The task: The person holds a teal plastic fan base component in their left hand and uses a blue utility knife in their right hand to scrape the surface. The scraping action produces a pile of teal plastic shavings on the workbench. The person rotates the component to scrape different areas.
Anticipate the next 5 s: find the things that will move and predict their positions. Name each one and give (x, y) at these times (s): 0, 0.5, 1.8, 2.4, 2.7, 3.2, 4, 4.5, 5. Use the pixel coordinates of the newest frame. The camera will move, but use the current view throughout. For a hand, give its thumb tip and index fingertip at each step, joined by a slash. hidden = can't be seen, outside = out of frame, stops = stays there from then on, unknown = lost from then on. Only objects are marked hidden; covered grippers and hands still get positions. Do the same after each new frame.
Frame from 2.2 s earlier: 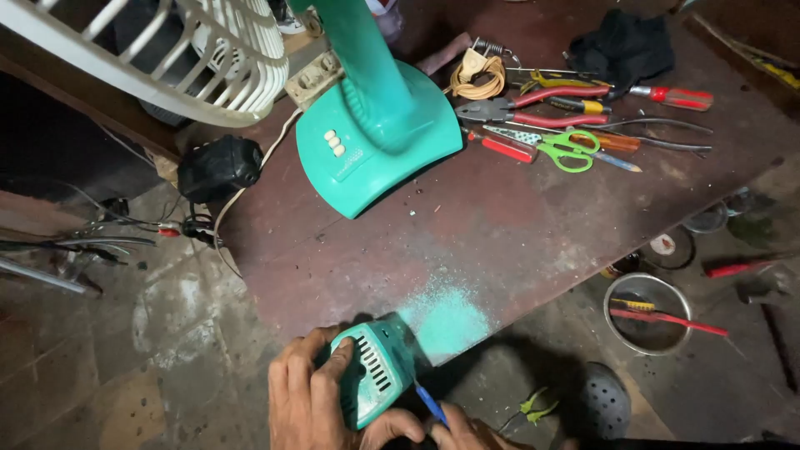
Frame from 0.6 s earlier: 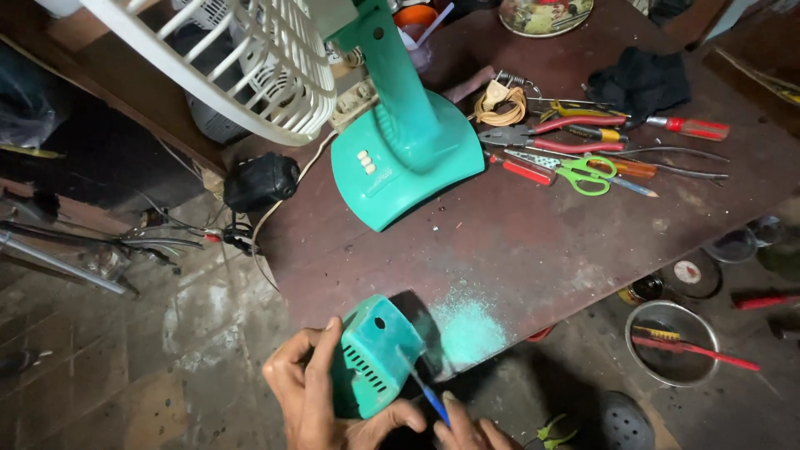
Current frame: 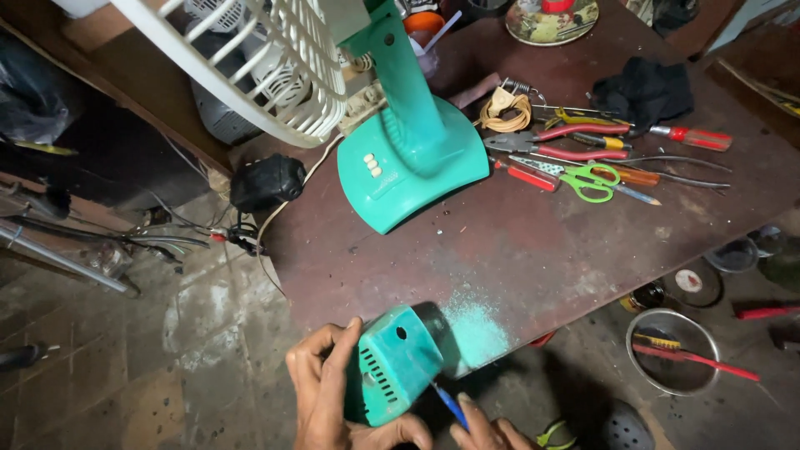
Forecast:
teal vented plastic fan cover: (392, 364) (405, 377) (394, 371) (401, 381) (393, 376) (385, 371) (387, 378) (387, 385) (382, 374)
blue utility knife: (448, 401) (448, 398) hidden (456, 388) (451, 392) (456, 402) (446, 389) (456, 369) (452, 397)
left hand: (424, 406)/(353, 319) (439, 427)/(371, 327) (416, 401)/(377, 332) (411, 419)/(388, 349) (376, 393)/(384, 356) (426, 428)/(372, 333) (411, 424)/(370, 348) (404, 428)/(366, 351) (404, 413)/(361, 344)

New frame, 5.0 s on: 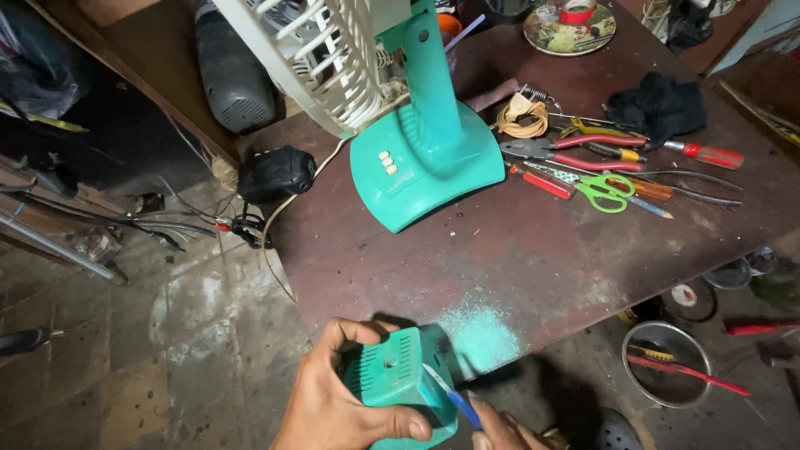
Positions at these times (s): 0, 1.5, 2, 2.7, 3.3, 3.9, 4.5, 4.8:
teal vented plastic fan cover: (400, 375) (402, 386) (404, 392) (385, 372) (391, 369) stops
blue utility knife: (459, 401) (455, 388) (459, 381) (471, 389) (443, 386) (441, 373) stops
left hand: (424, 416)/(377, 344) (420, 434)/(378, 354) (423, 433)/(383, 362) (400, 425)/(388, 354) (435, 403)/(386, 326) (438, 403)/(382, 329) (436, 411)/(379, 329) (436, 410)/(381, 329)
right hand: (482, 430)/(469, 396) (481, 405)/(471, 381) (477, 405)/(484, 411) (483, 425)/(480, 392) (451, 422)/(453, 388) (453, 403)/(451, 375) (455, 397)/(454, 381) (451, 403)/(452, 372)

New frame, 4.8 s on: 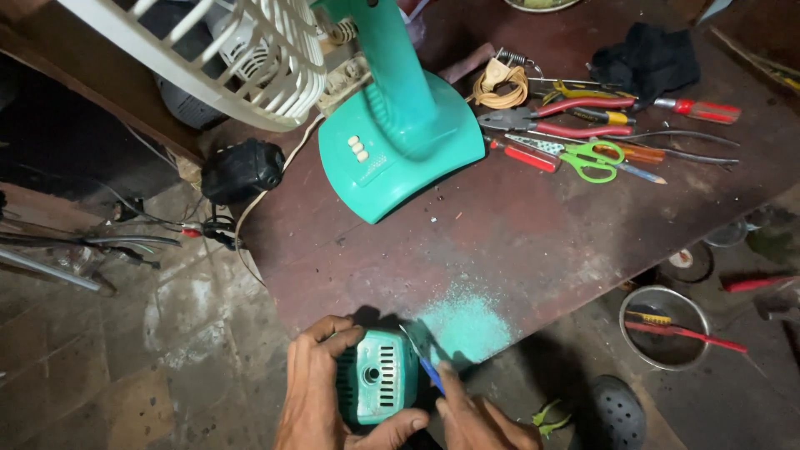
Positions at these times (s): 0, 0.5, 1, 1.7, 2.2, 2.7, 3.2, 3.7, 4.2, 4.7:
left hand: (423, 412)/(361, 329) (423, 406)/(361, 326) (427, 421)/(359, 327) (429, 429)/(359, 328) (420, 398)/(367, 329) (417, 394)/(367, 328) (416, 397)/(369, 330) (416, 393)/(367, 331) (427, 403)/(361, 332) (430, 410)/(360, 332)
right hand: (442, 396)/(441, 366) (451, 392)/(444, 364) (428, 419)/(431, 383) (443, 403)/(440, 371) (444, 404)/(443, 369) (443, 399)/(435, 369) (455, 398)/(440, 362) (453, 399)/(442, 363) (442, 404)/(438, 373) (441, 400)/(437, 376)

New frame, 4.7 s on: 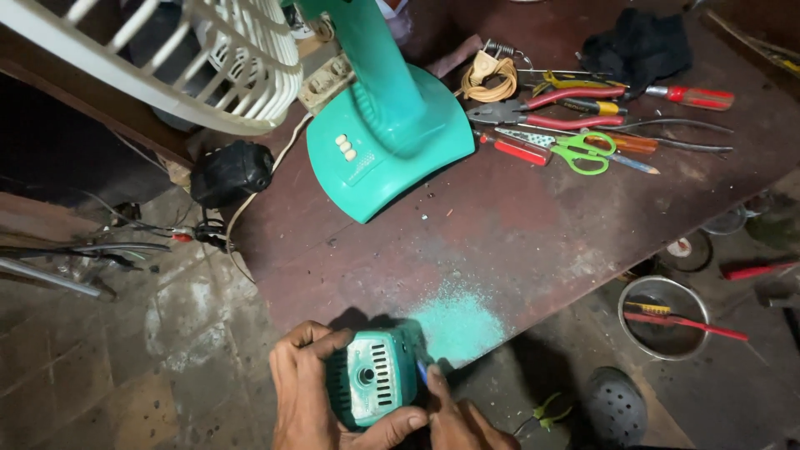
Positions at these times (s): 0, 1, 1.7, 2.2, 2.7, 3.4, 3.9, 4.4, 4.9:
teal vented plastic fan cover: (371, 375) (358, 378) (351, 375) (350, 377) (352, 373) stops
left hand: (420, 413)/(349, 336) (393, 395)/(337, 329) (380, 402)/(335, 331) (383, 394)/(332, 329) (381, 389)/(343, 331) (376, 395)/(344, 323) (374, 397)/(343, 325) (377, 397)/(344, 326) (385, 398)/(344, 323)
right hand: (436, 399)/(431, 376) (447, 392)/(444, 366) (439, 415)/(426, 380) (427, 403)/(423, 385) (439, 409)/(425, 377) (445, 410)/(434, 372) (443, 410)/(433, 373) (450, 408)/(438, 381) (438, 417)/(433, 388)

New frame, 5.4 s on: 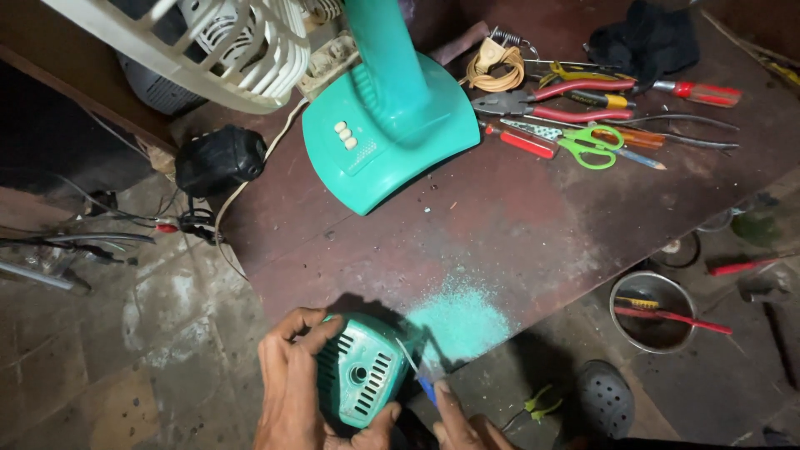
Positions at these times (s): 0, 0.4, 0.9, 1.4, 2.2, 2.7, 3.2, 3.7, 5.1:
blue utility knife: (425, 385) (430, 376) (434, 370) (431, 392) (419, 402) (419, 394) (418, 385) (418, 377) (426, 379)
left hand: (401, 393)/(346, 317) (402, 391)/(344, 314) (392, 392)/(345, 318) (365, 389)/(353, 318) (373, 392)/(345, 322) (370, 395)/(344, 320) (368, 394)/(349, 328) (378, 397)/(346, 328) (367, 406)/(343, 328)
right hand: (440, 429)/(437, 391) (440, 409)/(440, 384) (456, 399)/(457, 380) (444, 431)/(445, 396) (428, 446)/(430, 404) unknown

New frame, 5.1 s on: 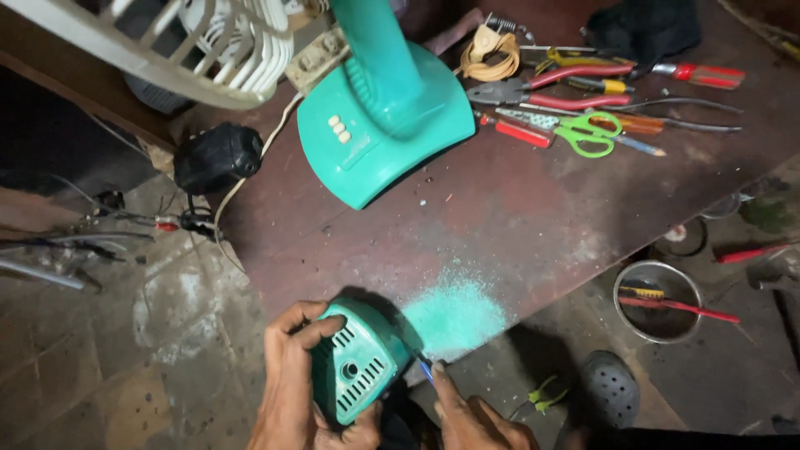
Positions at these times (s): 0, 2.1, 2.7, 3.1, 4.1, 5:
blue utility knife: (425, 369) (426, 379) (418, 383) (410, 388) (416, 366) (419, 366)
left hand: (363, 396)/(339, 320) (386, 373)/(346, 325) (345, 391)/(353, 327) (343, 387)/(355, 330) (347, 391)/(352, 330) (347, 393)/(348, 330)

